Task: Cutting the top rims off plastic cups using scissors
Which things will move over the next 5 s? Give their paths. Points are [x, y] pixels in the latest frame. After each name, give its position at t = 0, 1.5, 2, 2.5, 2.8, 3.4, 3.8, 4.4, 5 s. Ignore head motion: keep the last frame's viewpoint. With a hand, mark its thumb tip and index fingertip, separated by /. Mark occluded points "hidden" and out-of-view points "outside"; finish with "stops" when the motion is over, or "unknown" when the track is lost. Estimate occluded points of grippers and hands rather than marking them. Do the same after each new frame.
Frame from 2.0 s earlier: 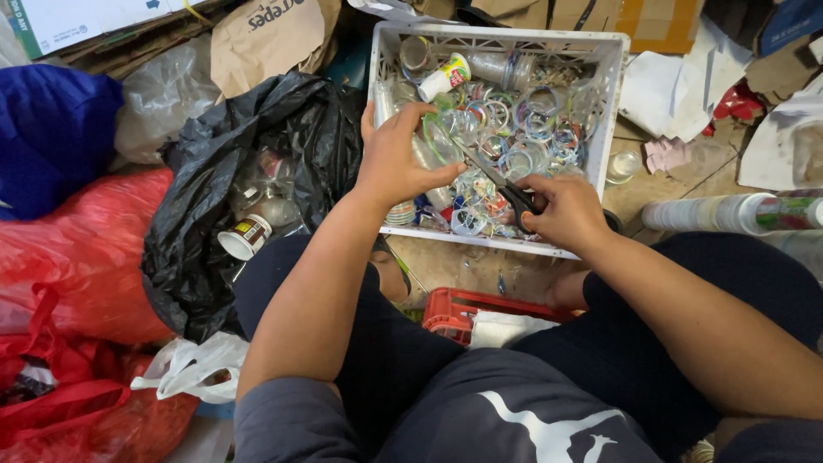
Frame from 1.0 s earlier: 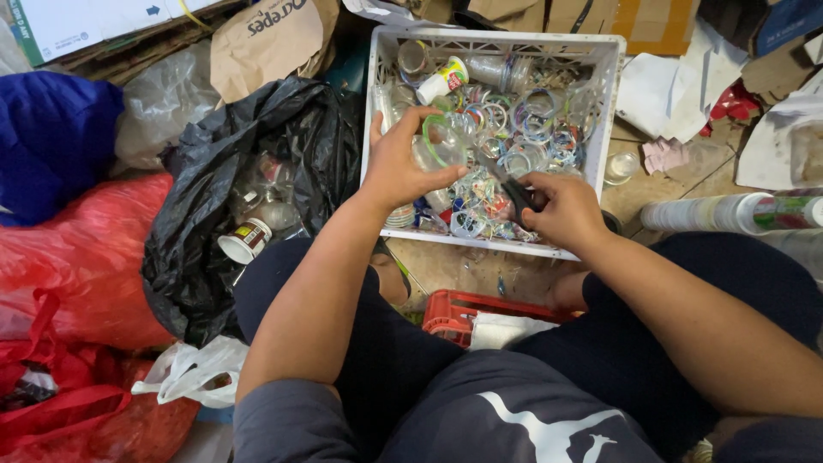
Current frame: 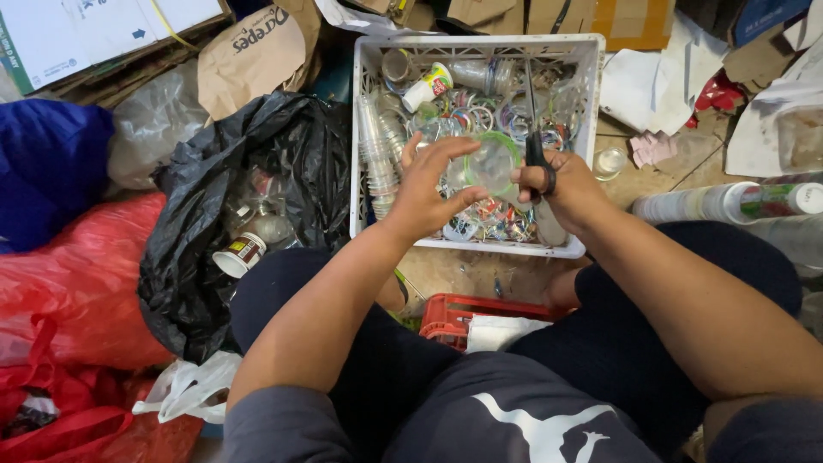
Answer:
black-handled scissors: [534, 132] [498, 182] [500, 175] [510, 174] [511, 171] [507, 177] [508, 170] stops
clear plastic cup with green rim: [492, 166] [451, 158] [453, 158] [459, 158] [456, 157] [460, 161] stops
left hand: [488, 196]/[478, 145] [486, 181]/[430, 129] [490, 180]/[433, 129] [485, 182]/[437, 129] [479, 182]/[439, 128] [486, 185]/[442, 132] [490, 187]/[446, 133] [486, 185]/[445, 133] [483, 188]/[452, 130]
right hand: [513, 172]/[522, 176] [487, 223]/[492, 211] [492, 216]/[499, 207] [506, 214]/[513, 206] [513, 211]/[514, 204] [505, 213]/[511, 206] [501, 207]/[511, 205] [504, 208]/[513, 204] [508, 211]/[518, 204]

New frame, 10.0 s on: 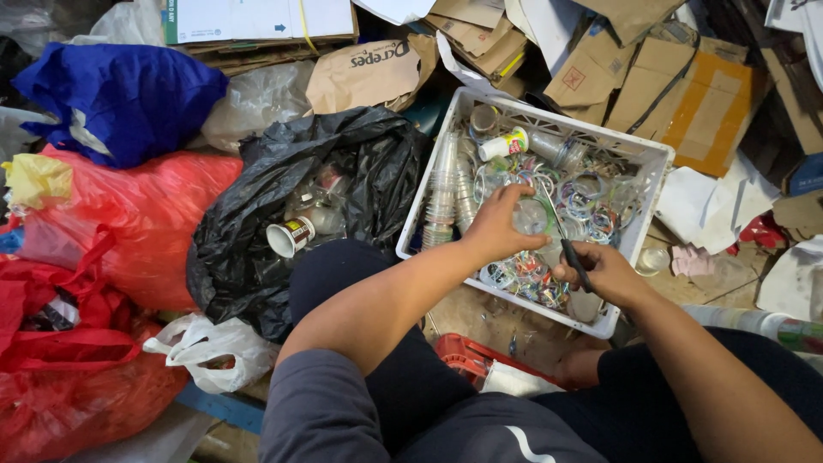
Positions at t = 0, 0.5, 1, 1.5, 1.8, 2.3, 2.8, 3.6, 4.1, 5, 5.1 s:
black-handled scissors: [564, 239] [565, 239] [565, 240] [566, 239] [566, 239] [566, 239] [569, 243] [565, 244] [565, 243] [592, 225] [595, 219]
clear plastic cup with green rim: [530, 217] [529, 214] [528, 215] [528, 215] [529, 214] [530, 214] [533, 218] [534, 220] [534, 224] [556, 249] [565, 250]
left hand: [545, 242]/[532, 194] [546, 242]/[534, 192] [540, 242]/[536, 192] [539, 243]/[528, 190] [542, 243]/[533, 190] [544, 243]/[533, 192] [543, 247]/[533, 193] [547, 246]/[530, 198] [546, 250]/[532, 204] [547, 276]/[567, 222] [554, 278]/[577, 223]
right hand: [555, 273]/[566, 273] [555, 274]/[569, 274] [555, 272]/[569, 274] [555, 274]/[568, 273] [556, 273]/[570, 273] [556, 273]/[570, 272] [559, 278]/[571, 276] [552, 277]/[561, 272] [555, 274]/[563, 272] [569, 255]/[581, 254] [571, 251]/[582, 250]

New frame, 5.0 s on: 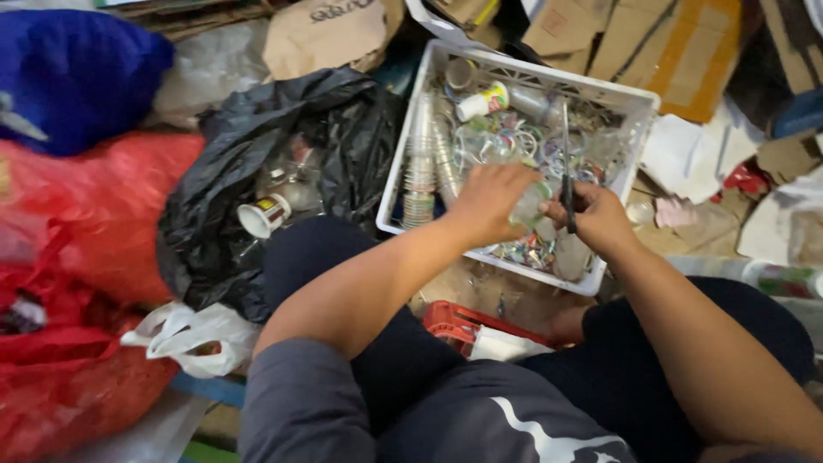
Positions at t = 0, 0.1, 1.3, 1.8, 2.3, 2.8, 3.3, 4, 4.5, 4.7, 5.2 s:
black-handled scissors: [567, 176] [570, 170] [615, 160] [610, 148] [570, 188] [565, 197] stops
clear plastic cup with green rim: [531, 205] [540, 204] [563, 188] [562, 176] [529, 151] [527, 166] [529, 172] [523, 172] [523, 175] [524, 177] [525, 167]
left hand: [523, 233]/[540, 176] [530, 234]/[551, 175] [440, 207]/[420, 151] [571, 222]/[560, 142] [537, 186]/[514, 123] [541, 198]/[510, 141] [546, 204]/[507, 151] [537, 202]/[505, 148] [528, 208]/[513, 149] [526, 213]/[515, 151] [523, 198]/[525, 136]
right hand: [544, 210]/[557, 207] [546, 204]/[558, 203] [571, 192]/[584, 201] [577, 180]/[585, 187] [558, 229]/[566, 225] [554, 243]/[560, 238] [552, 237]/[562, 234] [559, 239]/[572, 238] stops

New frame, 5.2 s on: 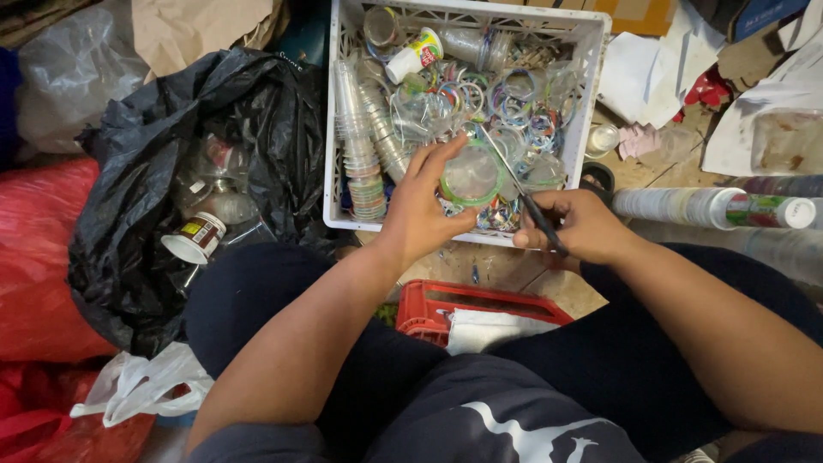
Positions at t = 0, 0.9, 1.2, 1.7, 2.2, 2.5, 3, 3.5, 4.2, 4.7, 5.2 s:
black-handled scissors: [525, 195] [521, 198] [521, 198] [518, 196] [520, 197] [519, 195] [516, 197] [518, 198] [517, 195] [533, 180] [526, 155]
clear plastic cup with green rim: [471, 174] [469, 181] [467, 182] [464, 179] [466, 182] [462, 178] [462, 176] [463, 178] [465, 181] [464, 174] [491, 197]
left hand: [473, 208]/[465, 136] [481, 214]/[461, 146] [479, 219]/[466, 150] [478, 216]/[457, 144] [474, 218]/[463, 149] [468, 214]/[456, 142] [474, 213]/[457, 140] [478, 214]/[458, 142] [479, 210]/[450, 135] [476, 206]/[447, 137] [493, 234]/[484, 161]
right hand: [518, 246]/[532, 239] [516, 249]/[530, 238] [517, 247]/[532, 234] [513, 246]/[527, 235] [514, 248]/[530, 232] [514, 245]/[534, 234] [507, 246]/[528, 234] [510, 244]/[529, 234] [510, 243]/[525, 231] [513, 214]/[524, 208] [510, 197]/[516, 193]

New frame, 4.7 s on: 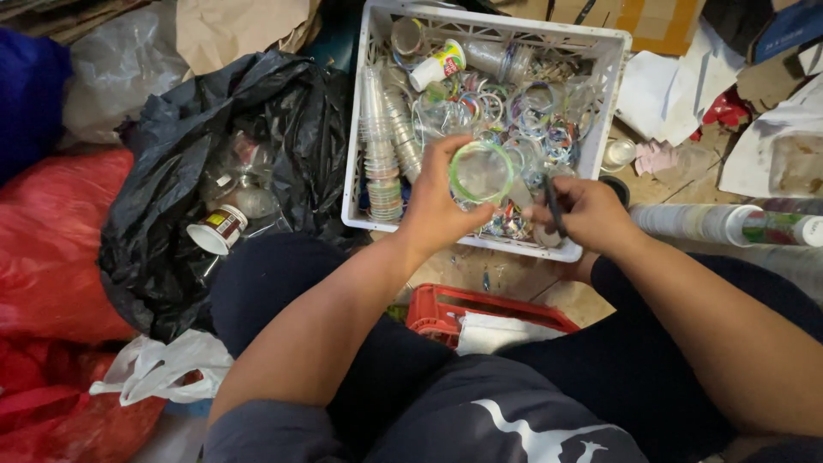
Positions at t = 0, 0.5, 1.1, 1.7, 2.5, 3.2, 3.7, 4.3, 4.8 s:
black-handled scissors: [548, 184] [541, 160] [550, 142] [510, 201] [507, 200] [508, 198] [513, 199] [516, 191] [526, 198]
clear plastic cup with green rim: [481, 174] [506, 198] [506, 177] [449, 154] [451, 162] stops
left hand: [491, 206]/[467, 138] [507, 234]/[501, 162] [522, 219]/[500, 143] [467, 187]/[444, 123] [471, 189]/[441, 135] [480, 187]/[438, 140] [478, 186]/[449, 147] [472, 192]/[451, 142] [455, 197]/[450, 139]
right hand: [527, 217]/[538, 212] [524, 199]/[530, 196] [526, 182]/[533, 182] [511, 239]/[522, 214] [513, 236]/[525, 221] [518, 233]/[523, 219] [516, 239]/[530, 216] [521, 229]/[529, 211] [526, 242]/[533, 204]

